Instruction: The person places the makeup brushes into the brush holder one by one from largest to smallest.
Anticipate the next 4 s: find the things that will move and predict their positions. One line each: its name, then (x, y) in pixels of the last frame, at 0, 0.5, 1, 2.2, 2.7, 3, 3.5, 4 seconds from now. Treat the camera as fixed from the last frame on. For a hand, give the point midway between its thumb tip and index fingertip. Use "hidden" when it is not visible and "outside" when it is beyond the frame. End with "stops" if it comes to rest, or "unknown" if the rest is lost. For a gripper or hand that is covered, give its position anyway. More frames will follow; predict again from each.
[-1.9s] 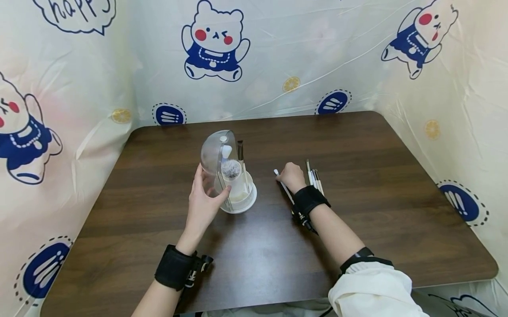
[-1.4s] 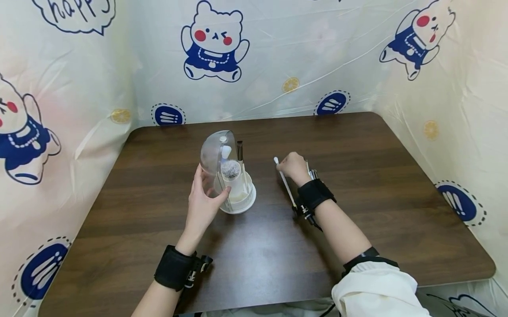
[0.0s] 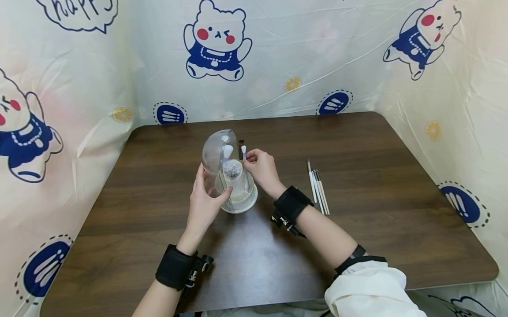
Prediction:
thin cream makeup brush: (312, 181) (312, 181) (312, 181) hidden (312, 183) (311, 181) (312, 181) (308, 171)
right hand: (237, 160) (238, 160) (238, 163) (285, 152) (302, 165) (300, 166) (303, 163) (298, 151)

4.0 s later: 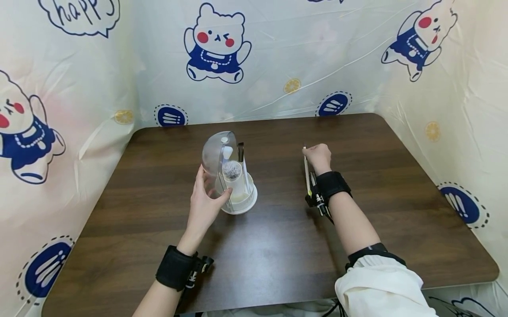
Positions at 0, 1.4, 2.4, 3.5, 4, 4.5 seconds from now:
thin cream makeup brush: (307, 172) (246, 174) (246, 170) stops
right hand: (297, 152) (238, 157) (238, 159) (311, 172) (312, 178) (316, 172)

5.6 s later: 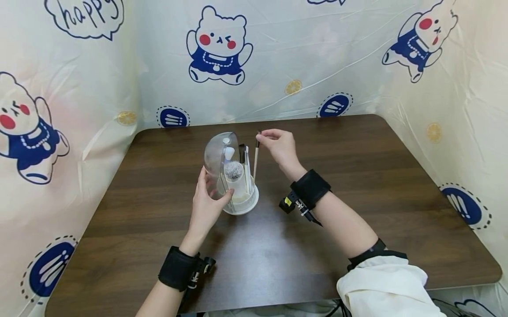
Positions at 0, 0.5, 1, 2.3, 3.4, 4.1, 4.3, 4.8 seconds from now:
beige makeup brush with dark tip: (256, 158) (251, 171) (248, 170) (247, 172) (247, 172) (247, 172) (247, 172) hidden
beige makeup brush with brown tip: (322, 195) (322, 195) (322, 195) hidden (320, 196) (318, 169) (301, 150) (256, 159)
right hand: (252, 135) (243, 153) (239, 157) (282, 153) (308, 178) (308, 141) (294, 128) (252, 139)

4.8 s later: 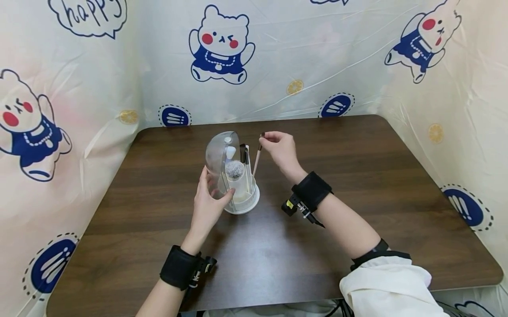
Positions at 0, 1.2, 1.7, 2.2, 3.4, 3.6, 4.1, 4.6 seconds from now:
beige makeup brush with brown tip: (257, 158) (250, 170) stops
right hand: (254, 138) (242, 157) (243, 158) (274, 149) (297, 180) (298, 182) (300, 181) (302, 176)

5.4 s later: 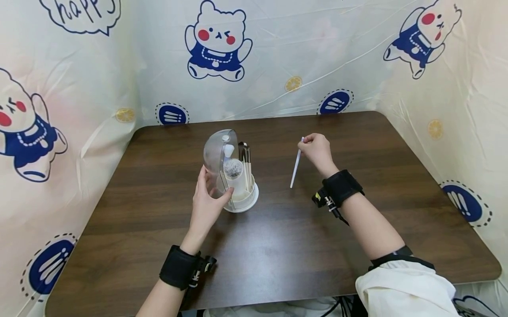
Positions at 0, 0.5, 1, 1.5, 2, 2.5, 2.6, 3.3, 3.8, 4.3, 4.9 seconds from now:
small lavender-white makeup brush: (297, 163) (267, 164) (251, 169) (247, 179) (247, 179) (248, 180) (248, 179) (247, 179) (249, 177) stops
right hand: (294, 145) (264, 144) (245, 154) (239, 164) (239, 166) (240, 168) (239, 168) (240, 167) (245, 167) (247, 169) (247, 171)

